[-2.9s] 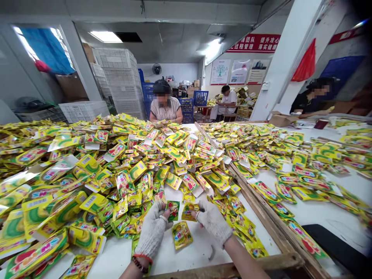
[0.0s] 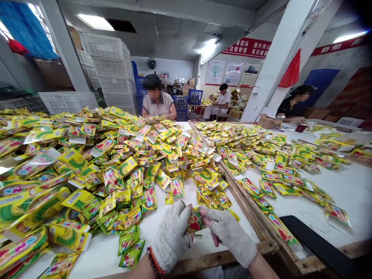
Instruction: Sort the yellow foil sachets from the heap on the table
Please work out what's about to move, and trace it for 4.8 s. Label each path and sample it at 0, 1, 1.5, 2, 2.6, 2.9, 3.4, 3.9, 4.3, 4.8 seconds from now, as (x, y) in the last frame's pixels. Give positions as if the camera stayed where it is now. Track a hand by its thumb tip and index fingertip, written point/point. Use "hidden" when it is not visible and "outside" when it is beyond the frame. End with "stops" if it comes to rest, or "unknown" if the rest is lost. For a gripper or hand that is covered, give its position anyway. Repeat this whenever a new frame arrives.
green foil sachet: (129, 239) (140, 228) (145, 222) (174, 230) hidden hidden hidden hidden hidden hidden
yellow foil sachet: hidden hidden (201, 219) (186, 233) (205, 218) (212, 215) (211, 210) (201, 214) (199, 220) hidden
small yellow watermelon-print carton: (177, 188) (177, 188) (177, 188) (177, 188) (179, 185) (180, 193) (182, 210) (190, 222) (188, 220) (193, 222)
left hand: (188, 231)/(194, 209) (141, 229)/(145, 225) (143, 216)/(144, 218) (185, 228)/(177, 229) (173, 192)/(185, 188) (179, 195)/(184, 192) (178, 222)/(179, 205) (183, 234)/(188, 210) (180, 228)/(188, 209) (183, 231)/(191, 212)
right hand: (202, 218)/(201, 229) (209, 208)/(208, 206) (201, 207)/(199, 211) (191, 219)/(187, 219) (202, 213)/(199, 206) (207, 209)/(206, 212) (205, 204)/(204, 208) (200, 212)/(197, 213) (202, 213)/(203, 221) (201, 218)/(202, 226)

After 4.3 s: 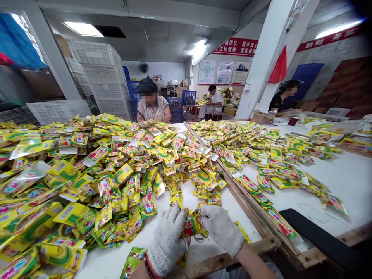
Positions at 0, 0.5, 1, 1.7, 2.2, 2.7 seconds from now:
small yellow watermelon-print carton: (188, 225) (193, 227) (192, 223) (192, 230) (234, 155) hidden
green foil sachet: (134, 262) (134, 262) (134, 262) (134, 262) (134, 262) (153, 239)
left hand: (181, 234)/(188, 213) (184, 237)/(191, 216) (191, 237)/(191, 208) (192, 238)/(193, 225) (156, 222)/(156, 222) (154, 237)/(148, 243)
right hand: (202, 216)/(203, 224) (201, 222)/(202, 229) (194, 227)/(191, 232) (197, 227)/(202, 235) (237, 178)/(230, 182) (183, 246)/(185, 243)

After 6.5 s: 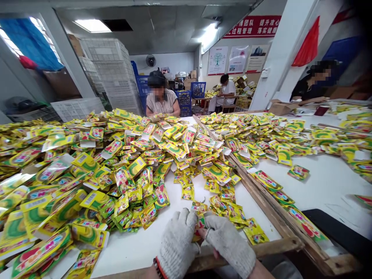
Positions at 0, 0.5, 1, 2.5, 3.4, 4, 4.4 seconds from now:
yellow foil sachet: hidden hidden (157, 244) (187, 232) (197, 218) (200, 212) (194, 210)
green foil sachet: hidden hidden hidden (174, 234) (191, 218) (194, 212) hidden
small yellow watermelon-print carton: hidden hidden hidden hidden hidden (173, 216) (179, 226)
left hand: (191, 240)/(195, 219) (154, 217)/(155, 204) (147, 210)/(154, 201) (170, 233)/(173, 218) (181, 202)/(178, 199) (175, 230)/(169, 212) (173, 238)/(173, 224)
right hand: (199, 230)/(209, 240) (259, 187)/(256, 184) (159, 245)/(158, 231) (191, 226)/(188, 225) (198, 207)/(195, 209) (202, 201)/(202, 205) (194, 197)/(195, 202)

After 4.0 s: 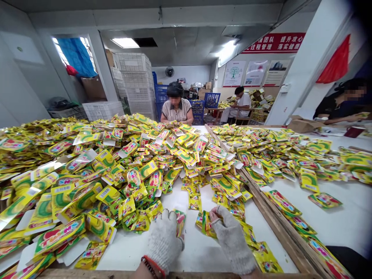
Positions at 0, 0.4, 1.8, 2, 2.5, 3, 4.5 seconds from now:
yellow foil sachet: (208, 223) (201, 219) hidden hidden hidden hidden hidden
small yellow watermelon-print carton: (179, 222) (183, 234) (198, 234) (196, 235) (194, 233) (229, 195) hidden
left hand: (179, 237)/(175, 218) (177, 245)/(178, 231) (188, 250)/(194, 224) (187, 251)/(195, 223) (202, 237)/(193, 227) (168, 205)/(171, 195) (194, 217)/(195, 221)
right hand: (210, 211)/(210, 216) (202, 206)/(202, 212) (207, 223)/(206, 227) (206, 232)/(200, 234) (200, 235)/(201, 249) (236, 208)/(234, 210) (206, 220)/(209, 223)

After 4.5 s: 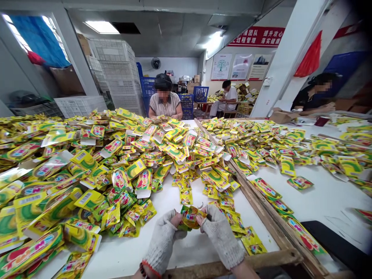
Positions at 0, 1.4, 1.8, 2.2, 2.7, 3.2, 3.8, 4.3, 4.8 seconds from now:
pair of yellow and green sachets: (191, 216) (210, 188) (216, 198) (220, 229) (209, 222) (202, 240) (203, 240) (202, 230) hidden
small yellow watermelon-print carton: hidden hidden hidden hidden (168, 218) (170, 220) (169, 250) (171, 236) (184, 241)
left hand: (185, 214)/(187, 217) (167, 205)/(158, 191) (199, 210)/(187, 201) (184, 210)/(184, 198) (170, 234)/(165, 229) (162, 219)/(164, 216) (164, 252)/(168, 235) (163, 250)/(166, 224) (177, 252)/(176, 230)
right hand: (198, 215)/(200, 218) (211, 183)/(211, 183) (215, 194)/(216, 193) (216, 220)/(215, 217) (208, 214)/(204, 209) (200, 229)/(200, 232) (202, 227)/(201, 231) (201, 215)/(201, 219) (190, 221)/(191, 229)

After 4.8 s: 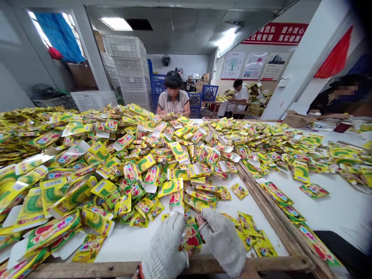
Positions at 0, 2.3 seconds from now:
small yellow watermelon-print carton: (192, 235) (282, 159)
left hand: (185, 245)/(184, 224) (154, 198)/(153, 195)
right hand: (198, 216)/(199, 225) (278, 195)/(266, 187)

